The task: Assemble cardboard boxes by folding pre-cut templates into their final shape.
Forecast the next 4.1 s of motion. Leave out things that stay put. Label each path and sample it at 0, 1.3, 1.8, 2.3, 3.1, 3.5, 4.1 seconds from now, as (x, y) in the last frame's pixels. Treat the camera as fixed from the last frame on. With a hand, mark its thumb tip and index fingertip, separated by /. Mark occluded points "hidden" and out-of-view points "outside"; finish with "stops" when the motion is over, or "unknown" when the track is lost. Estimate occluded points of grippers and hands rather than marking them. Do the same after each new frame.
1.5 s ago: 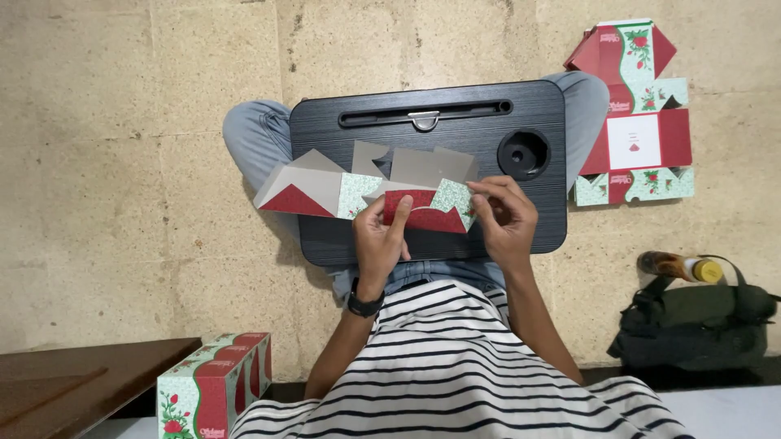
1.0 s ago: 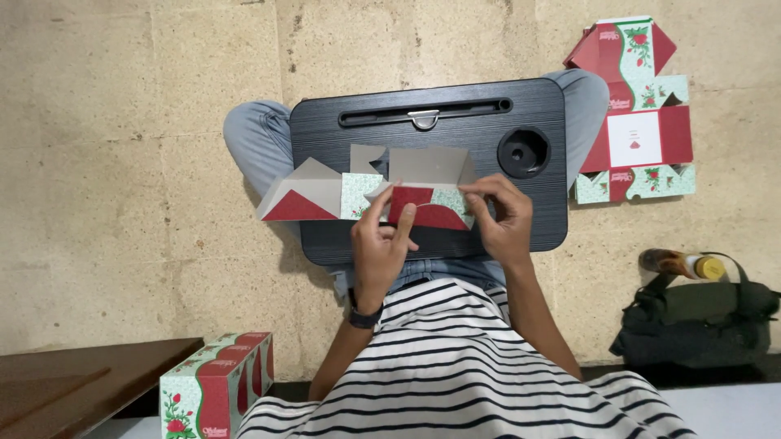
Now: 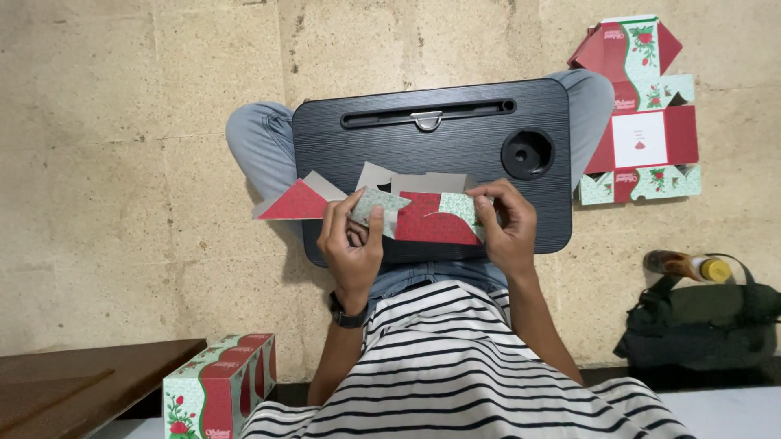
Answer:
red and mint floral cardboard box: (397, 205) (415, 212) (420, 213) (444, 188) (441, 213) (434, 210) (438, 221)
left hand: (376, 208)/(362, 191) (407, 201)/(409, 198) (416, 204)/(420, 201) (442, 250)/(447, 193) (398, 254)/(400, 199) (351, 211)/(345, 181) (424, 238)/(427, 227)
right hand: (478, 195)/(467, 193) (461, 203)/(452, 202) (458, 201)/(448, 201) (452, 223)/(449, 215) (471, 233)/(464, 208) (458, 227)/(454, 222) (461, 222)/(456, 218)

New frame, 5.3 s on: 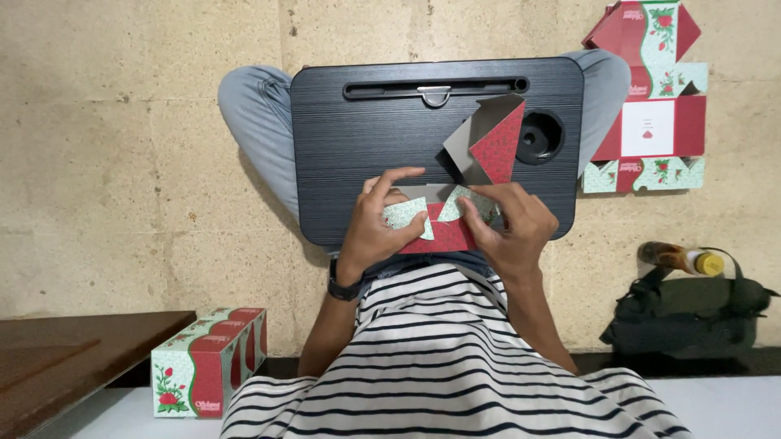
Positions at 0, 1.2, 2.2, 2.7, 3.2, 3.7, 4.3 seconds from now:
left hand: (428, 218)/(425, 171) (430, 221)/(430, 170) (432, 212)/(432, 165) (439, 239)/(422, 201) (429, 209)/(407, 177) (417, 203)/(410, 184) (417, 196)/(407, 184)
right hand: (462, 197)/(471, 187) (462, 206)/(455, 196) (428, 271)/(443, 192) (452, 241)/(448, 192) (450, 236)/(448, 194) stops

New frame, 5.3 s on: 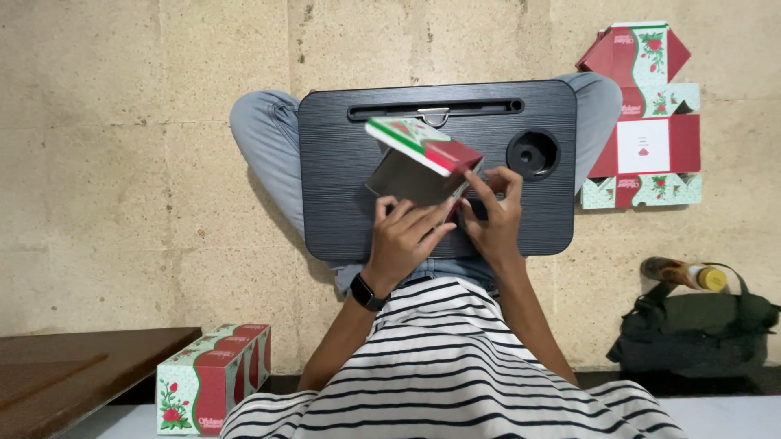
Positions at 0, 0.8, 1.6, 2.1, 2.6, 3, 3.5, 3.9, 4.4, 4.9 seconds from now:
red and mint floral cardboard box: (422, 171) (449, 170) (447, 172) (443, 168) (443, 168) (439, 168) (423, 206) (431, 233) (431, 233) (403, 190)
left hand: (451, 222)/(454, 205) (404, 192)/(397, 164) (420, 223)/(425, 188) (423, 216)/(424, 209) (421, 216)/(424, 208) (402, 203)/(393, 162) (406, 186)/(401, 167) (428, 208)/(427, 195) (430, 208)/(430, 204) (352, 175)/(366, 172)
right hand: (464, 196)/(467, 170) (497, 194)/(505, 165) (486, 205)/(495, 174) (483, 195)/(486, 183) (483, 196)/(485, 191) (507, 184)/(512, 150) (458, 211)/(460, 180) (450, 205)/(450, 190) (451, 206)/(450, 202) (468, 210)/(477, 188)

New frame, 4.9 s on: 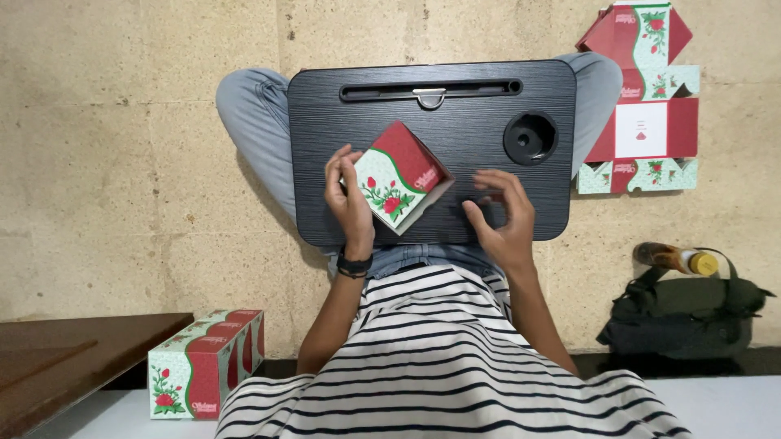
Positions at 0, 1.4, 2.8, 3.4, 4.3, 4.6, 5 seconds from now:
red and mint floral cardboard box: (399, 178) (407, 189) (408, 228) (397, 158) (106, 416) (128, 425) (137, 424)
left hand: (346, 161)/(361, 159) (442, 215)/(414, 147) (383, 272)/(434, 205) (334, 186)/(299, 144) (424, 189)/(434, 184) stops
right hand: (466, 199)/(476, 176) (446, 201)/(452, 162) (469, 196)/(453, 168) (462, 159)/(450, 142) (166, 389)/(171, 358) (182, 393)/(181, 369) (191, 387)/(189, 365)

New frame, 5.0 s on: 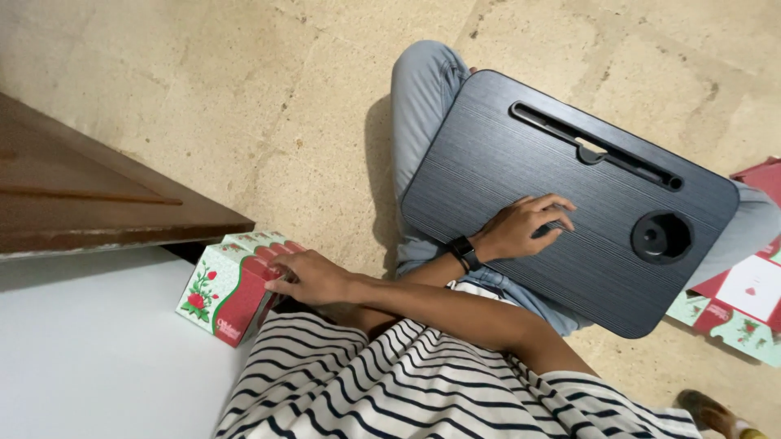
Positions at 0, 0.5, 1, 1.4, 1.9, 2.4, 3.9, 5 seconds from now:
red and mint floral cardboard box: (227, 293) (418, 311) stops
flat floral cardboard box template: (747, 273) (747, 273) (747, 273) (776, 269) (772, 279) outside (557, 212) (504, 184)
left hand: (559, 232)/(570, 232) (514, 219)/(520, 197) (516, 188)/(509, 158) (501, 179)/(494, 149) (500, 177)/(494, 148) (500, 178)/(493, 148) (481, 171)/(480, 149) (550, 250)/(553, 244)
right hand: (267, 287)/(267, 267) (651, 258)/(657, 238) (720, 338)/(692, 353) (708, 308)/(702, 320) (716, 318)/(707, 329) (745, 327)/(743, 337) (561, 237)/(574, 220) (575, 257)/(581, 256)

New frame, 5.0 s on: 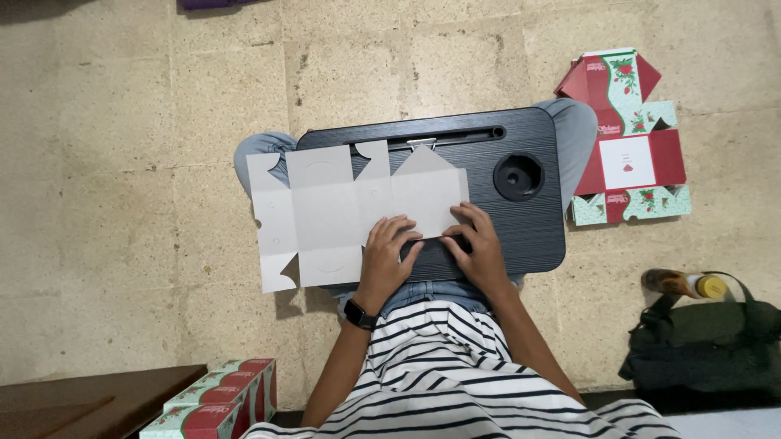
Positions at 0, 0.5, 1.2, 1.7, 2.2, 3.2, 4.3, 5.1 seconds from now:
left hand: (421, 244)/(421, 238) (416, 228)/(404, 205) (409, 225)/(385, 196) (405, 224)/(383, 197) (399, 218)/(381, 200) (428, 216)/(409, 185) (433, 222)/(456, 195) (433, 221)/(454, 196)
right hand: (444, 237)/(447, 234) (438, 229)/(449, 213) (438, 224)/(456, 204) (445, 221)/(451, 210) (453, 220)/(457, 207) (456, 222)/(463, 198) (458, 173)/(471, 176) (464, 213)/(472, 218)

